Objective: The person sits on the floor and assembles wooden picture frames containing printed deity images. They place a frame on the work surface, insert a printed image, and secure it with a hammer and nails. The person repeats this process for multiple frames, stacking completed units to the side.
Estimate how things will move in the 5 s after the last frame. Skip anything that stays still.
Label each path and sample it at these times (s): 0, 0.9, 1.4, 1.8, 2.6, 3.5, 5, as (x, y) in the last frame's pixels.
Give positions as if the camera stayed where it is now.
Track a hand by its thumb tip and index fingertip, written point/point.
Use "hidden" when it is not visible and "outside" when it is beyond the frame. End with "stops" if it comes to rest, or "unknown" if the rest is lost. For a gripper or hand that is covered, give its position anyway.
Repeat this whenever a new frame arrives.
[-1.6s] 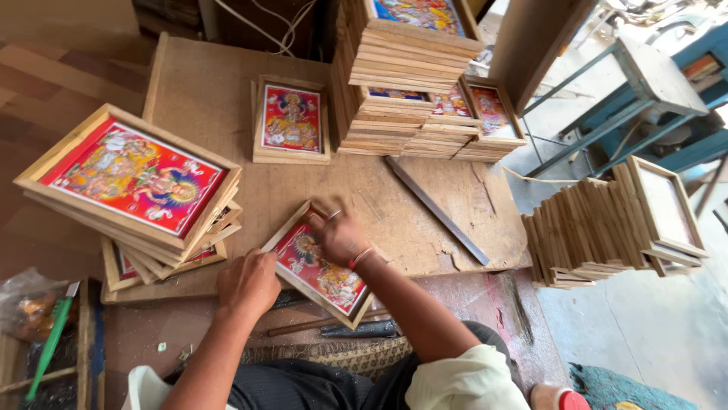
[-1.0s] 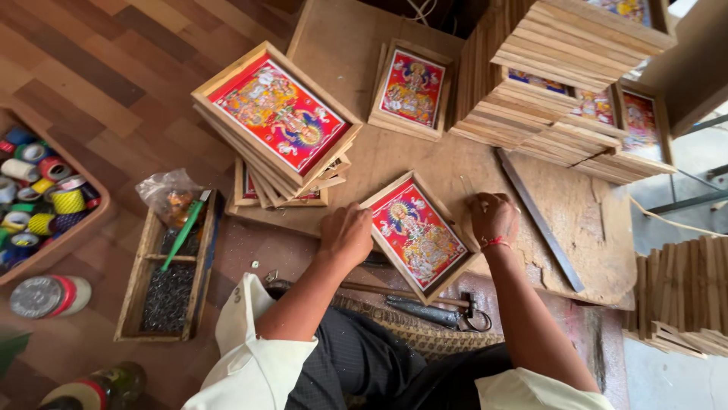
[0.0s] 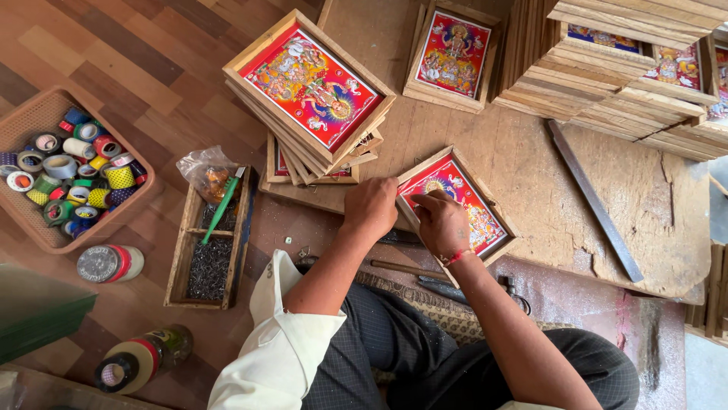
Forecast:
wooden frame with red deity print: (455, 213) (453, 226) (466, 217) (464, 213) (467, 233) stops
small red tape roll: hidden hidden hidden (419, 185) (452, 205) hidden hidden
small thin cutter blade: (412, 200) (521, 176) (521, 176) (521, 176) (521, 176) (521, 176) hidden
left hand: (385, 198)/(389, 194) (392, 200)/(397, 196) (398, 195)/(403, 183) (425, 187)/(421, 155) (440, 208)/(459, 171) (396, 209)/(413, 203) (404, 221)/(405, 221)
right hand: (420, 209)/(411, 201) (424, 208)/(407, 184) (478, 162)/(471, 148) (489, 273)/(479, 261) (486, 207)/(469, 205) (463, 171)/(463, 170) (470, 188)/(463, 166)

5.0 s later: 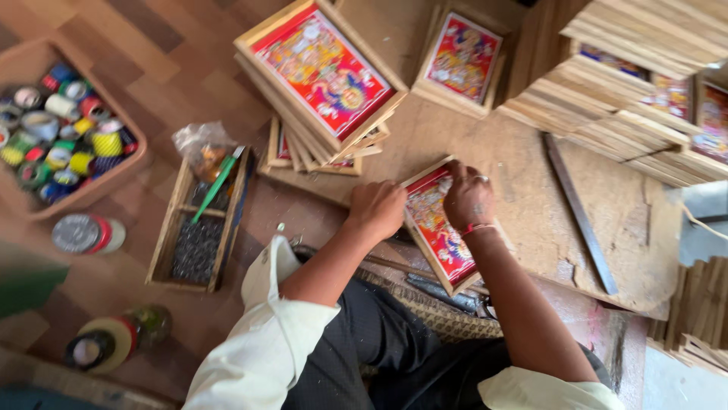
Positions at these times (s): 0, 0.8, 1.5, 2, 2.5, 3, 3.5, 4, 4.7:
wooden frame with red deity print: (450, 225) (454, 230) (453, 230) (453, 229) (451, 228) (455, 223) (317, 57) stops
wooden frame with red deity print: (462, 58) (462, 58) (462, 58) (462, 58) (462, 58) (462, 58) (462, 58) (462, 63) (505, 176)
small thin cutter blade: hidden (431, 200) (409, 209) (506, 191) stops
left hand: (393, 208)/(394, 208) (387, 203)/(393, 199) (385, 202)/(391, 200) (386, 204)/(390, 200) (385, 206)/(392, 202) (388, 195)/(390, 184) (411, 212)/(406, 202) (402, 192)/(406, 176) (410, 181)/(402, 156)
right hand: (457, 184)/(452, 163) (438, 207)/(434, 197) (422, 214)/(417, 206) (429, 206)/(422, 185) (458, 180)/(448, 161) (429, 258)/(437, 251) (322, 114)/(325, 95) (455, 105)/(452, 96) (528, 230)/(524, 224)

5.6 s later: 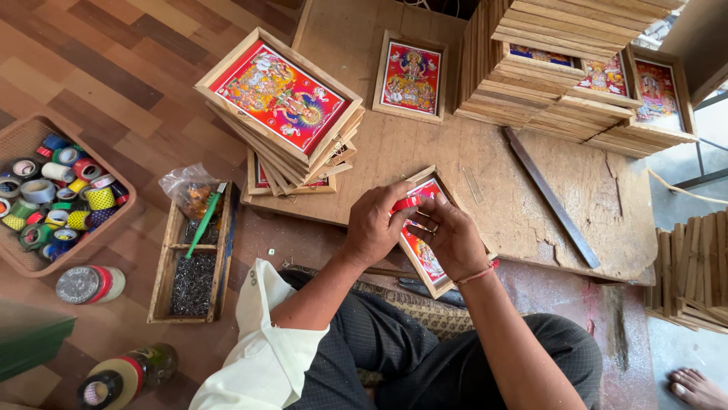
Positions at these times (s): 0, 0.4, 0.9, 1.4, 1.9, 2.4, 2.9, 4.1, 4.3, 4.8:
left hand: (412, 206)/(411, 182) (406, 210)/(412, 185) (407, 209)/(416, 189) (420, 218)/(424, 201) (414, 218)/(419, 198) (393, 201)/(396, 190) (372, 209)/(384, 205) (378, 224)/(378, 222) stops
right hand: (440, 195)/(420, 200) (437, 200)/(427, 198) (430, 199)/(424, 203) (437, 206)/(441, 189) (436, 206)/(432, 202) (450, 171)/(451, 171) (434, 177)/(436, 177) (414, 205)/(406, 189) (421, 209)/(411, 190) (413, 208)/(405, 194)

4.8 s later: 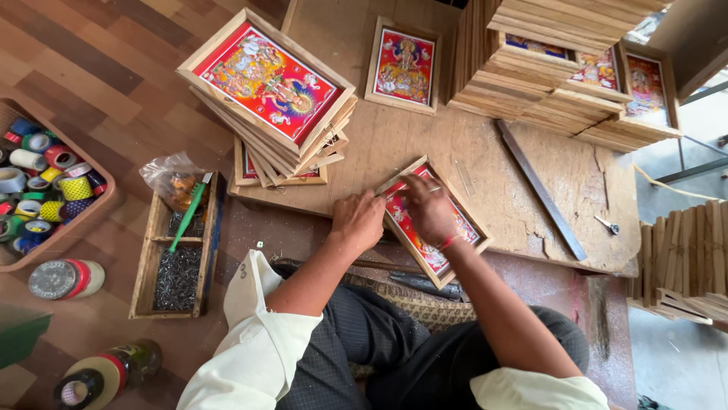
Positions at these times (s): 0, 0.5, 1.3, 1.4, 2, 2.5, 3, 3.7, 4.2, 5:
wooden frame with red deity print: (432, 222) (430, 220) (432, 222) (431, 221) (433, 220) (417, 207) (416, 218) (415, 225) stops
small red tape roll: hidden hidden hidden hidden hidden (371, 183) (389, 190) (406, 198) hidden hidden
small thin cutter blade: (464, 177) (456, 172) (385, 205) (398, 201) (474, 176) stops
left hand: (369, 217)/(373, 211) (367, 205)/(371, 195) (364, 206)/(373, 199) (362, 207)/(374, 198) (366, 210)/(373, 201) (370, 187)/(369, 155) (397, 191)/(393, 155) (403, 202)/(414, 169) (348, 210)/(359, 204) (352, 224)/(350, 214)
right hand: (407, 198)/(399, 184) (458, 175)/(461, 170) (398, 209)/(391, 203) (424, 192)/(420, 187) (393, 210)/(383, 184) (446, 179)/(444, 171) (409, 272)/(418, 277) (429, 197)/(423, 197) (409, 167)/(411, 164) (405, 170)/(417, 162)

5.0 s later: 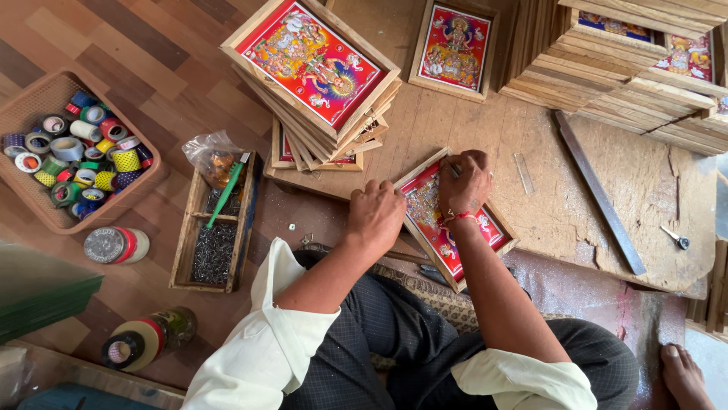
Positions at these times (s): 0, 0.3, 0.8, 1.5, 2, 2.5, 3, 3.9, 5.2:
wooden frame with red deity print: (453, 220) (454, 219) (452, 219) (455, 216) (462, 214) (464, 215) (462, 216) (465, 211) (310, 65)
small thin cutter blade: (523, 173) (523, 173) (523, 173) (523, 173) (514, 168) (417, 194) hidden hidden hidden
left hand: (386, 215)/(385, 204) (386, 215)/(386, 207) (386, 218)/(384, 212) (395, 210)/(393, 210) (394, 200)/(399, 187) (391, 198)/(397, 190) (390, 198)/(399, 186) (394, 199)/(407, 181) (404, 195)/(409, 176)
right hand: (446, 161)/(461, 154) (445, 160)/(467, 149) (447, 158)/(462, 151) (455, 171)/(447, 154) (520, 173)/(523, 169) (425, 202)/(420, 192) (435, 195)/(429, 189) (460, 165)/(461, 148) (440, 90)/(436, 76)

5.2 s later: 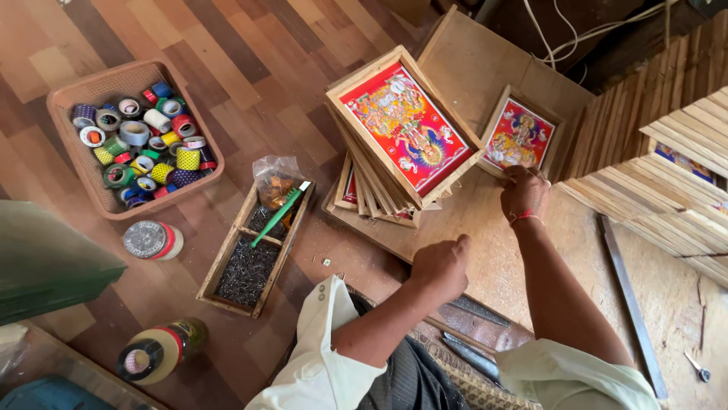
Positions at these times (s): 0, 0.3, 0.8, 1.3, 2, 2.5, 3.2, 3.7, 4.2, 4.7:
wooden frame with red deity print: (520, 137) (582, 170) (573, 243) (513, 309) stops
small red tape roll: hidden (464, 259) (463, 245) (485, 268) (496, 280) (468, 267) hidden hidden hidden hidden
left hand: (451, 266)/(459, 248) (456, 256)/(463, 247) (475, 246)/(470, 221) (492, 269)/(496, 243) (496, 286)/(516, 264) (465, 266)/(472, 260) (446, 274)/(459, 269) (445, 276)/(448, 274) (445, 282)/(447, 278) (447, 282)/(451, 278)
right hand: (503, 174)/(502, 160) (597, 222)/(589, 222) (585, 301)/(581, 289) (530, 354)/(515, 336) (527, 287)/(517, 283) (531, 246)/(532, 245) (513, 248)/(517, 246) (511, 244)/(552, 236) (495, 275)/(485, 260) (508, 265)/(513, 243)

